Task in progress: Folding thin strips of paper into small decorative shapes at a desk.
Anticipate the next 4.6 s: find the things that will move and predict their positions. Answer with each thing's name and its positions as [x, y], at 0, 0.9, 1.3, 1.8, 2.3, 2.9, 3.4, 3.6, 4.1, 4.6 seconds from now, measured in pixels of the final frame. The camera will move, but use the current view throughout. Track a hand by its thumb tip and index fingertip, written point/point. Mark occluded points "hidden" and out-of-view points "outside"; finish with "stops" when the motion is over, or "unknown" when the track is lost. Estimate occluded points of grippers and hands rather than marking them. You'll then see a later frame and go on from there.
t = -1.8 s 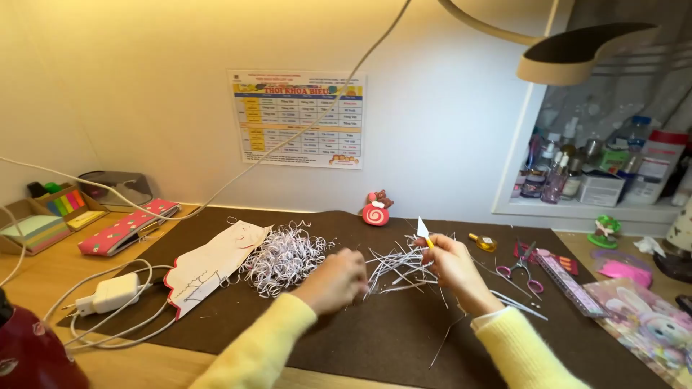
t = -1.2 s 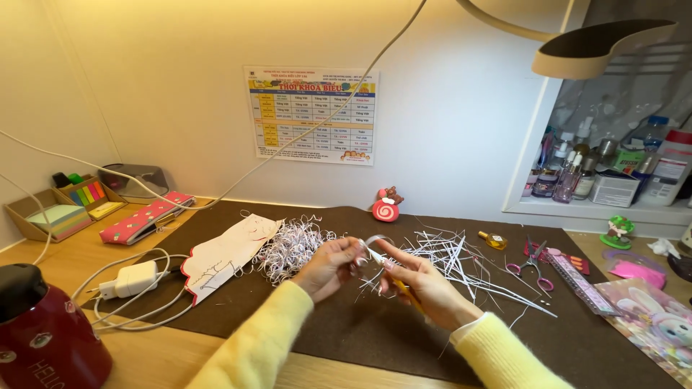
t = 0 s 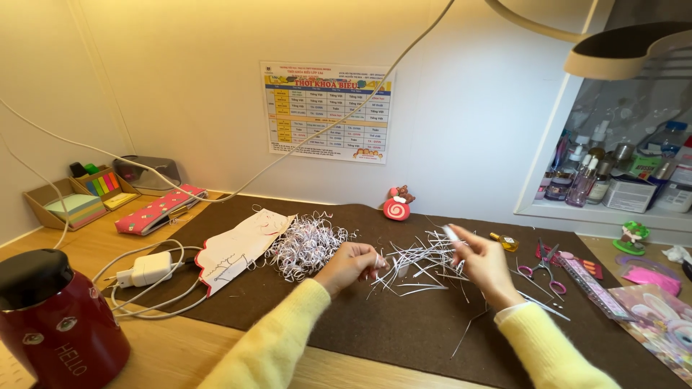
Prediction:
yellow-handled craft knife with white blade: [454, 240] [455, 241] [398, 272] [463, 233] [435, 250] [429, 240] [411, 255] [407, 256] [418, 253] [441, 235]
thin white paper strip: [383, 261] [384, 272] [380, 264] [371, 270] hidden hidden hidden hidden hidden hidden
thin white paper strip: hidden hidden hidden hidden hidden [381, 237] [389, 242] [391, 249] [408, 226] [408, 275]
left hand: [381, 262]/[380, 269] [380, 266]/[382, 273] [375, 263]/[377, 270] [369, 269]/[372, 275] [371, 277]/[376, 265] [368, 237]/[373, 246] [388, 253]/[388, 264] [388, 254]/[388, 266] [404, 279]/[417, 250] [412, 283]/[413, 285]
right hand: [456, 243]/[452, 226] [458, 247]/[450, 230] [401, 276]/[385, 246] [463, 237]/[459, 218] [436, 255]/[425, 238] [432, 246]/[423, 217] [416, 258]/[402, 241] [412, 260]/[397, 243] [421, 250]/[398, 235] [437, 232]/[419, 212]

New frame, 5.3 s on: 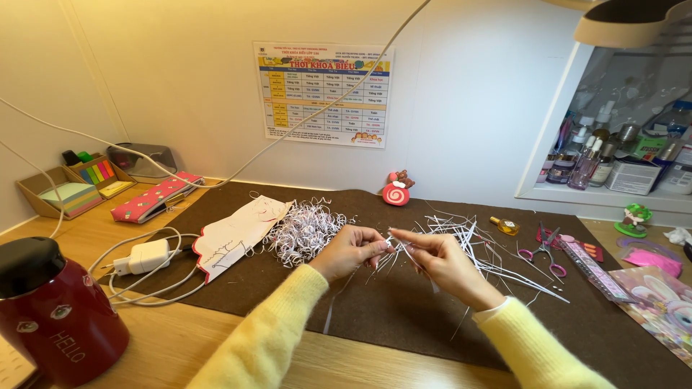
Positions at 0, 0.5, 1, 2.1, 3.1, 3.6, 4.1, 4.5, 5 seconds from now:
yellow-handled craft knife with white blade: [408, 250] [466, 213] [409, 250] hidden [401, 252] [398, 248] [381, 246] [373, 239] [375, 244]
thin white paper strip: [387, 244] [389, 248] [376, 225] [378, 256] hidden hidden hidden hidden hidden
thin white paper strip: hidden hidden hidden hidden [372, 276] [387, 239] [363, 194] [381, 218] [377, 263]
left hand: [391, 245]/[392, 251] [387, 251]/[390, 257] [373, 231]/[378, 236] [379, 251]/[383, 257] [374, 228]/[385, 239] [387, 248]/[389, 250] [336, 209]/[340, 212] [358, 229]/[361, 236] [359, 238]/[363, 244]
right hand: [408, 251]/[393, 232] [467, 216]/[464, 196] [416, 254]/[403, 228] [425, 241]/[407, 223] [407, 257]/[391, 242] [402, 251]/[389, 232] [384, 250]/[376, 229] [374, 240]/[363, 219] [376, 245]/[363, 228]

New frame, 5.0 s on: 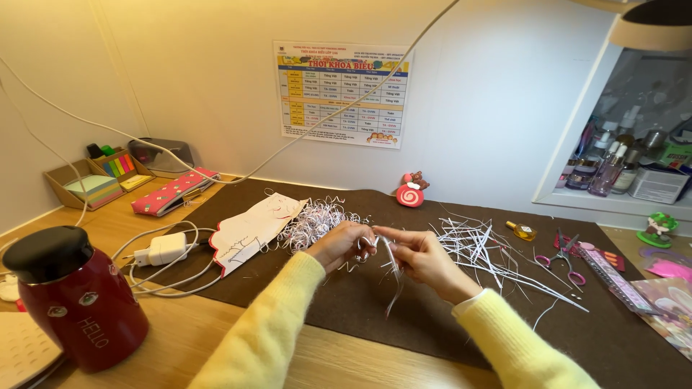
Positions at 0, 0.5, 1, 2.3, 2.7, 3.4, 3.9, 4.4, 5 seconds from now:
yellow-handled craft knife with white blade: [390, 245] [462, 204] [386, 247] [401, 238] [398, 239] [398, 239] [394, 242] [412, 229] [394, 244]
thin white paper strip: [391, 265] [377, 238] [369, 242] [380, 232] [375, 233] [382, 231] stops
left hand: [374, 239]/[377, 245] [365, 237]/[369, 243] [367, 239]/[372, 243] [383, 233]/[389, 236] [377, 226]/[384, 228] [383, 231]/[390, 234] [383, 236]/[388, 240] [380, 232]/[385, 236] [384, 235]/[391, 235]
right hand: [391, 247]/[378, 230] [463, 210]/[463, 190] [393, 254]/[372, 235] [403, 240]/[389, 224] [403, 243]/[392, 217] [402, 241]/[388, 223] [397, 248]/[386, 232] [423, 233]/[406, 218] [400, 249]/[386, 225]

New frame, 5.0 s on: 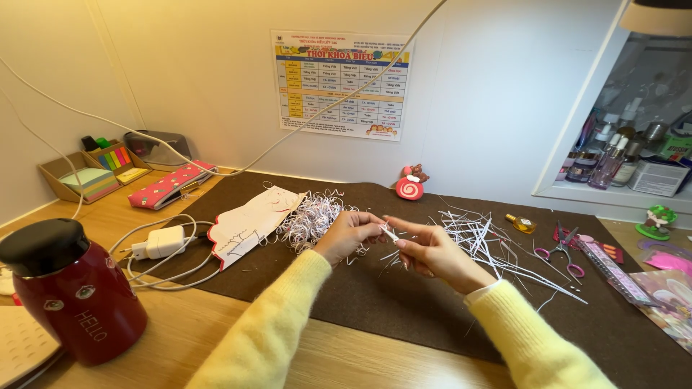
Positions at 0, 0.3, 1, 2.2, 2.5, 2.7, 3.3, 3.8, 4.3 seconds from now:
yellow-handled craft knife with white blade: [394, 238] [395, 235] [398, 227] [420, 264] [427, 255] [427, 256] [421, 239] [427, 227] [421, 234]
thin white paper strip: hidden hidden hidden hidden hidden hidden [392, 212] [415, 220] [413, 218]
left hand: [384, 229]/[391, 229] [382, 237]/[386, 239] [384, 228]/[389, 225] [378, 234]/[382, 233] [342, 200]/[341, 183] [409, 244]/[395, 237] [386, 208]/[386, 205] [404, 228]/[404, 220] [402, 225]/[403, 219]
right hand: [399, 243]/[386, 219] [401, 242]/[386, 229] [404, 235]/[392, 205] [426, 267]/[423, 242] [435, 259]/[427, 238] [435, 262]/[427, 242] [427, 246]/[423, 225] [429, 231]/[422, 207] [428, 242]/[428, 206]

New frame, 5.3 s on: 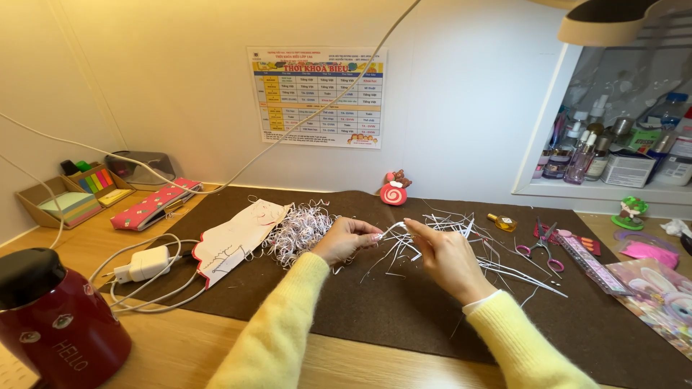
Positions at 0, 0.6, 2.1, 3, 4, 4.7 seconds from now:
yellow-handled craft knife with white blade: hidden [416, 228] [421, 230] [435, 217] hidden [406, 239]
thin white paper strip: [394, 227] [421, 210] [396, 215] [385, 231] [394, 236] [391, 220]
left hand: [382, 238]/[383, 232] [369, 219]/[377, 210] [385, 225]/[383, 240] [382, 235]/[383, 243] [393, 243]/[391, 230] [389, 227]/[394, 233]
right hand: [418, 240]/[404, 224] [418, 230]/[407, 216] [428, 234]/[410, 214] [438, 230]/[429, 199] [411, 244]/[394, 226] [413, 242]/[401, 216]

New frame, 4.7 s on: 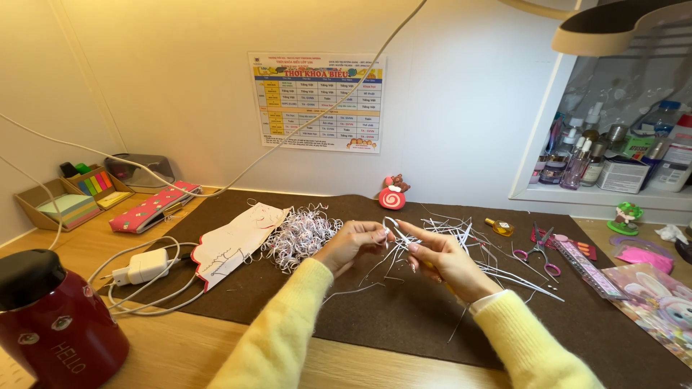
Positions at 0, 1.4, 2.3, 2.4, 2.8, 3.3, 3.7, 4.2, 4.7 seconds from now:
yellow-handled craft knife with white blade: [404, 243] [434, 221] [413, 249] [407, 261] [399, 248] [394, 250] hidden hidden hidden
thin white paper strip: [353, 291] [353, 291] [345, 285] [351, 279] [366, 263] [382, 245] [379, 243] hidden hidden
left hand: [387, 232]/[392, 237] [355, 262]/[352, 258] [363, 268]/[360, 273] [365, 256]/[367, 256] [378, 255]/[382, 247] [381, 242]/[377, 253] [382, 246]/[380, 256] [369, 243]/[362, 247] [389, 257]/[383, 260]
right hand: [411, 246]/[399, 220] [437, 225]/[428, 205] [421, 255]/[409, 242] [412, 267]/[401, 248] [403, 252]/[390, 232] [397, 255]/[385, 237] [437, 228]/[432, 209] [410, 267]/[393, 235] [410, 260]/[398, 239]

